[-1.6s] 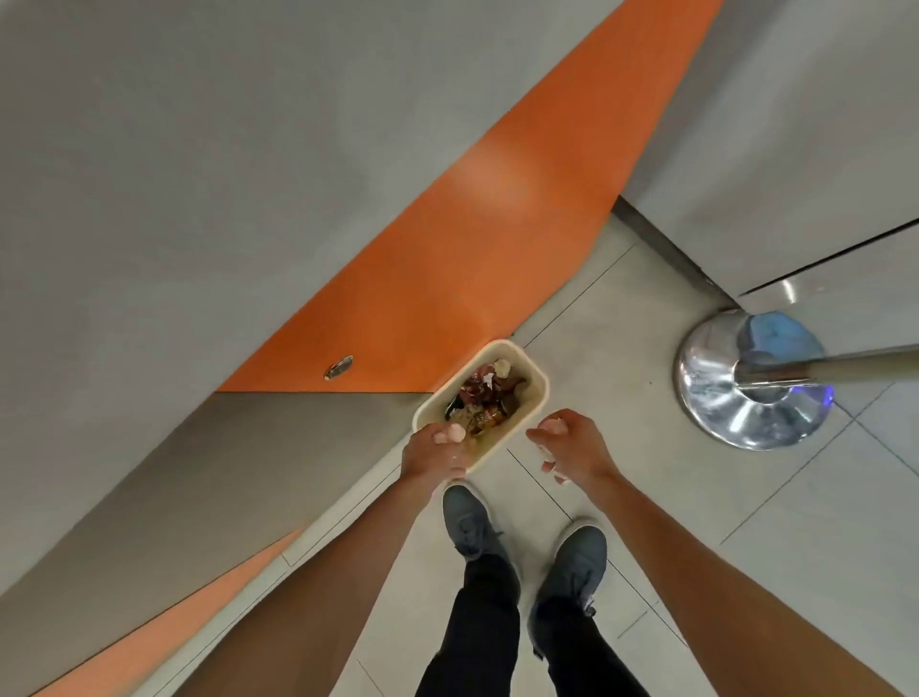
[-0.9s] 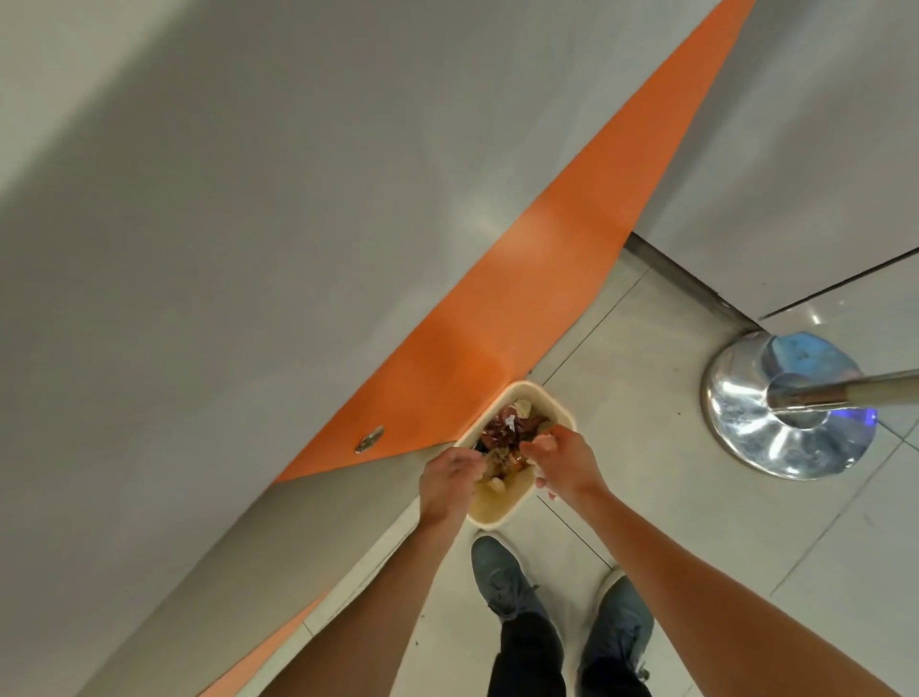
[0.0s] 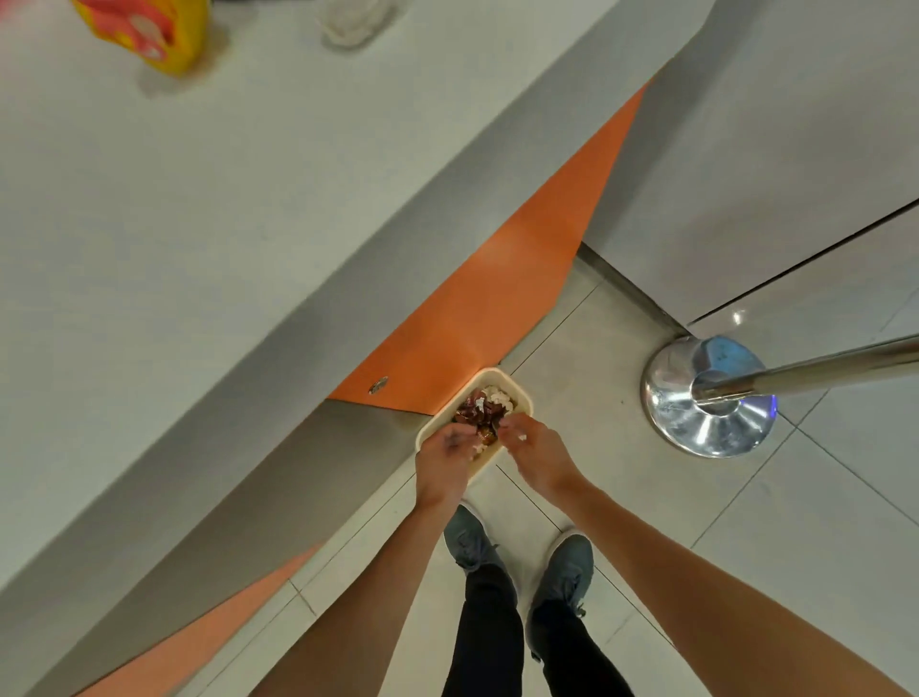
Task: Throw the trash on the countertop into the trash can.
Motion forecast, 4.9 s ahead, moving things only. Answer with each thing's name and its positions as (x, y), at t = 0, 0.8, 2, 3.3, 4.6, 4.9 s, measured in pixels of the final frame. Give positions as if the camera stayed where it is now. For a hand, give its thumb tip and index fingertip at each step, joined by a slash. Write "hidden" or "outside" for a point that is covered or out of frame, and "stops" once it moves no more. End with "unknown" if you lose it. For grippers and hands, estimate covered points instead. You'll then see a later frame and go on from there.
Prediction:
yellow-orange wrapper: (146, 29) (146, 29) (205, 31) (284, 271) (467, 449) (459, 437)
small white tissue ball: (356, 19) (356, 19) (365, 35) (400, 226) (529, 426) (539, 431)
left hand: (469, 450)/(476, 438) (423, 506)/(455, 451) (129, 83)/outside (241, 291)/(246, 216) (486, 460)/(479, 440) (480, 444)/(453, 422)
right hand: (504, 428)/(497, 429) (522, 451)/(504, 383) (306, 155)/(334, 130) (336, 218)/(324, 180) (530, 429)/(516, 423) (537, 435)/(524, 428)

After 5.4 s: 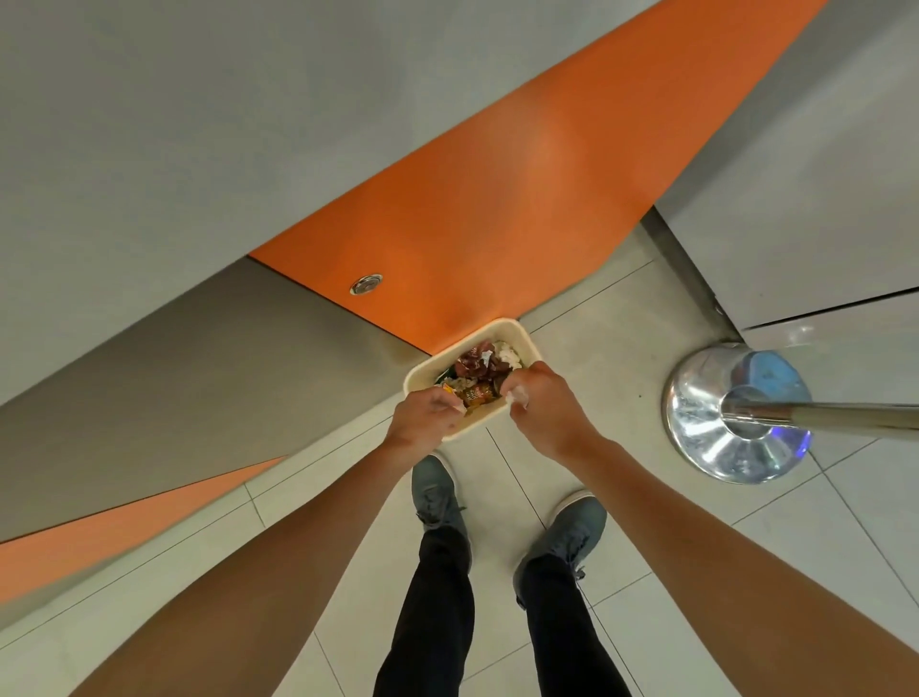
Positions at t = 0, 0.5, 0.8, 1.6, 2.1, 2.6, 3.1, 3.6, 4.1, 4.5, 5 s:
left hand: (460, 411)/(462, 405) (458, 400)/(462, 395) (490, 394)/(496, 374) (748, 320)/(831, 192) unknown
right hand: (517, 401)/(503, 388) (520, 399)/(530, 349) (529, 397)/(534, 338) outside/(886, 176) unknown

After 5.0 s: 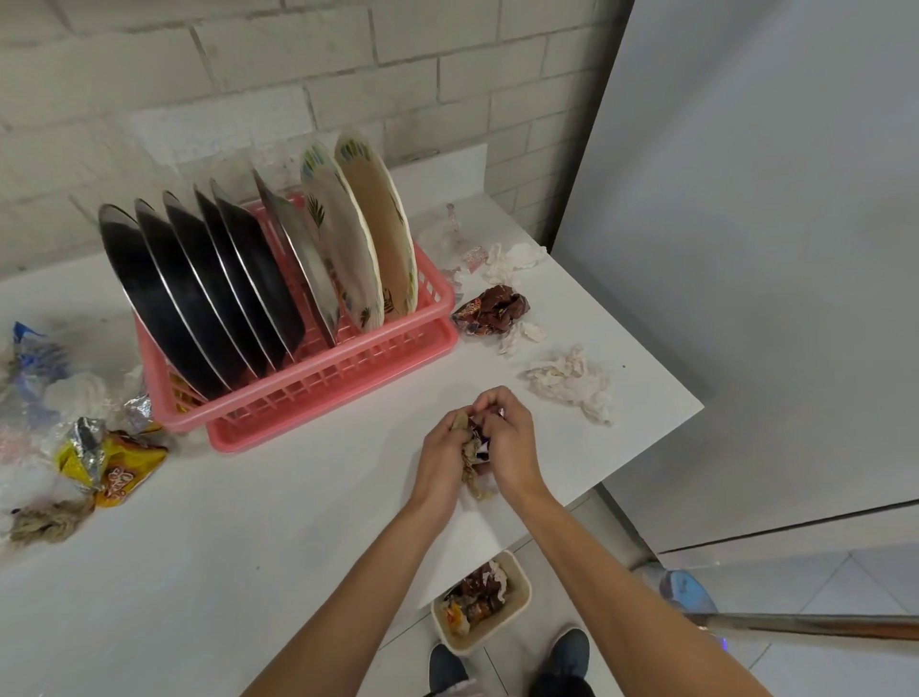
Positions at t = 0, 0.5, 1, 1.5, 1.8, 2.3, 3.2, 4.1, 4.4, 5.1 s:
crumpled brown paper: (470, 448) (472, 424) (473, 402) (465, 393) (466, 391) (466, 392) (465, 391) hidden hidden hidden
purple cookie wrapper: (481, 443) (478, 426) (475, 411) (467, 407) (467, 406) (467, 405) (467, 405) (460, 407) (455, 413) (482, 499)
crumpled white tissue: (595, 402) (595, 402) (595, 402) (595, 402) (590, 382) (607, 349) (609, 401) (597, 430) (581, 431) (604, 453)
left hand: (464, 435)/(487, 420) (498, 404)/(512, 426) (483, 411)/(471, 412) (472, 404)/(465, 404) (473, 403)/(464, 405) (474, 403)/(465, 405) (475, 404)/(467, 404) (467, 407)/(472, 406) (464, 410)/(476, 407) (495, 474)/(514, 485)
right hand: (486, 433)/(476, 419) (487, 416)/(474, 393) (556, 394)/(577, 349) (563, 393)/(573, 356) (589, 393)/(580, 386) (600, 350)/(584, 370) (591, 364)/(604, 395) (581, 388)/(581, 420) (552, 402)/(545, 415) (559, 456)/(599, 469)

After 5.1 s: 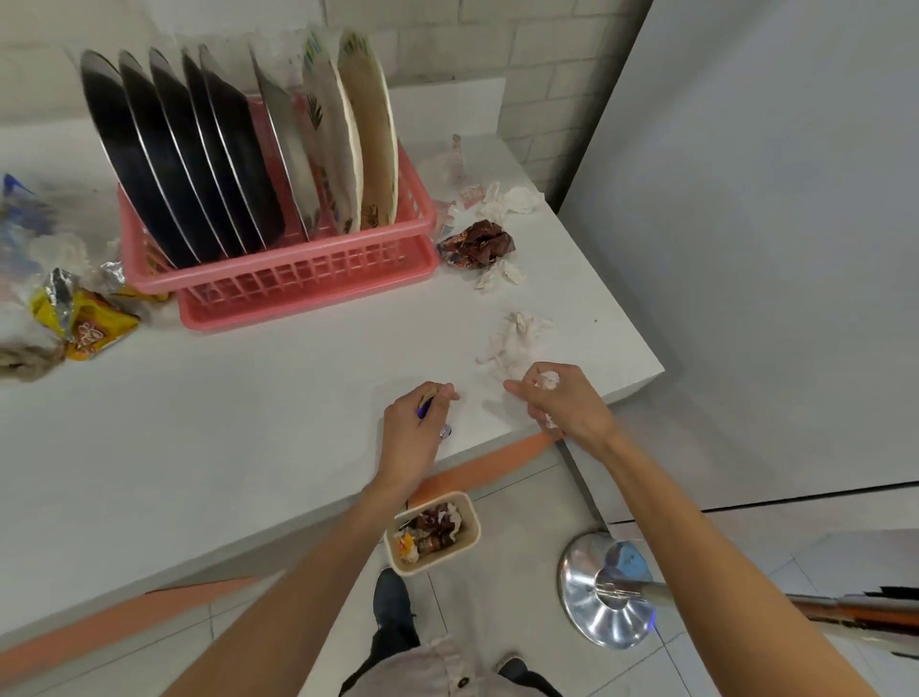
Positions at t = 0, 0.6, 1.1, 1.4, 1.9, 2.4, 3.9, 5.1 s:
purple cookie wrapper: (427, 410) (506, 572) (424, 611) (403, 608) (418, 557) (427, 533) (440, 555) hidden
crumpled white tissue: (549, 384) (603, 585) (499, 637) (493, 618) (472, 560) (452, 527) (445, 539) hidden
left hand: (444, 389)/(459, 402) (526, 548)/(533, 573) (449, 599)/(458, 610) (421, 602)/(429, 608) (427, 555)/(428, 557) (428, 538)/(434, 526) (433, 526)/(437, 527) (473, 680)/(495, 695)
right hand: (505, 380)/(540, 397) (585, 551)/(601, 576) (487, 599)/(491, 632) (474, 600)/(486, 635) (461, 558)/(460, 570) (453, 536)/(443, 528) (453, 524)/(450, 529) outside

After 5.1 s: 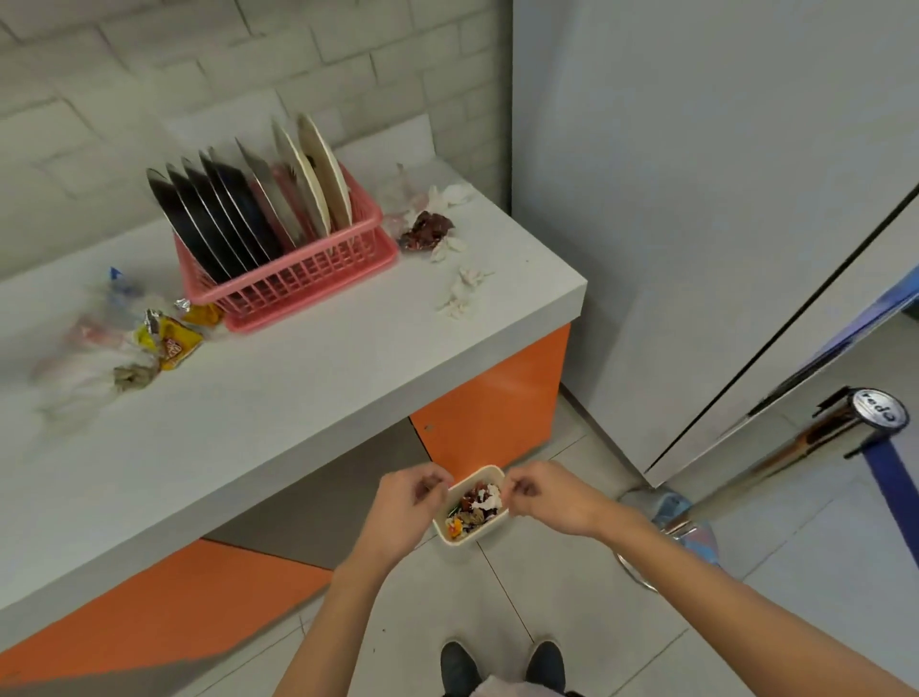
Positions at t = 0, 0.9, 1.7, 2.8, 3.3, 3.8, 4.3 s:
large stained white tissue: (464, 292) (464, 292) (454, 308) (490, 261) (480, 267) (455, 288) (452, 333)
white tissue scrap: (448, 249) (448, 249) (449, 248) (456, 290) (448, 301) (426, 318) (419, 359)
left hand: (444, 486)/(459, 490) (405, 335)/(414, 331) (438, 258)/(451, 238) (456, 278)/(448, 276) (442, 281)/(452, 283) (417, 298)/(415, 297) (412, 324)/(410, 334)
right hand: (509, 504)/(502, 510) (439, 332)/(468, 276) (463, 309)/(460, 308) (488, 261)/(493, 288) (486, 278)/(473, 278) (440, 266)/(451, 297) (443, 328)/(440, 341)

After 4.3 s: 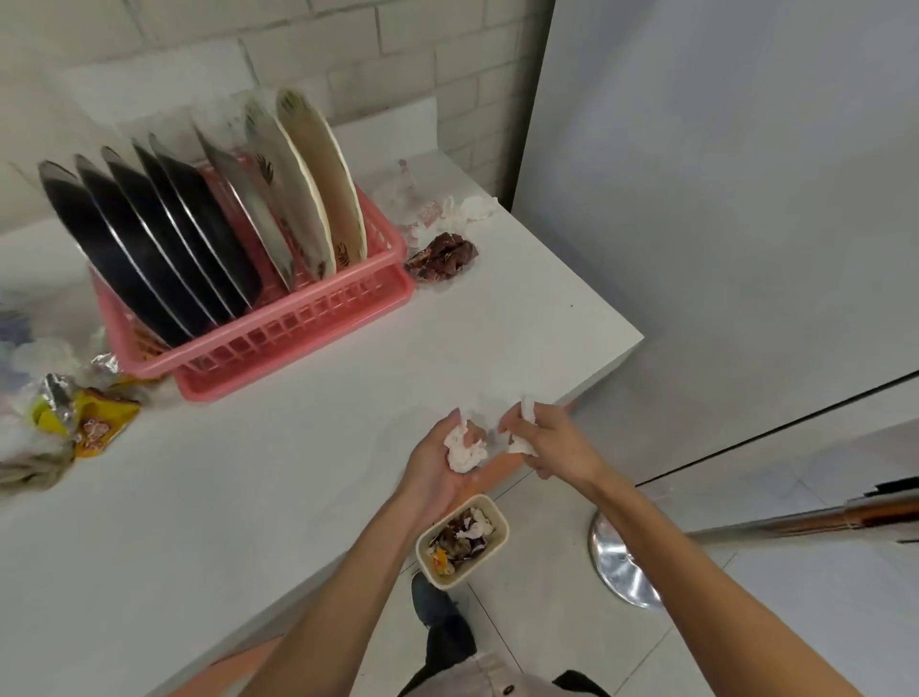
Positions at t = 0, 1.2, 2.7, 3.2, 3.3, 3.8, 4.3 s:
large stained white tissue: (523, 430) (529, 632) (488, 542) hidden hidden hidden hidden
white tissue scrap: (464, 447) (465, 628) (474, 550) hidden hidden hidden hidden
left hand: (466, 412)/(475, 439) (467, 615)/(479, 620) (466, 553)/(468, 534) (508, 581)/(514, 556) (519, 581)/(522, 549) (521, 513)/(528, 477) (473, 369)/(490, 349)
right hand: (505, 417)/(504, 436) (534, 609)/(519, 624) (493, 550)/(484, 536) (558, 612)/(532, 580) (567, 616)/(540, 584) (581, 490)/(556, 452) (547, 380)/(531, 359)

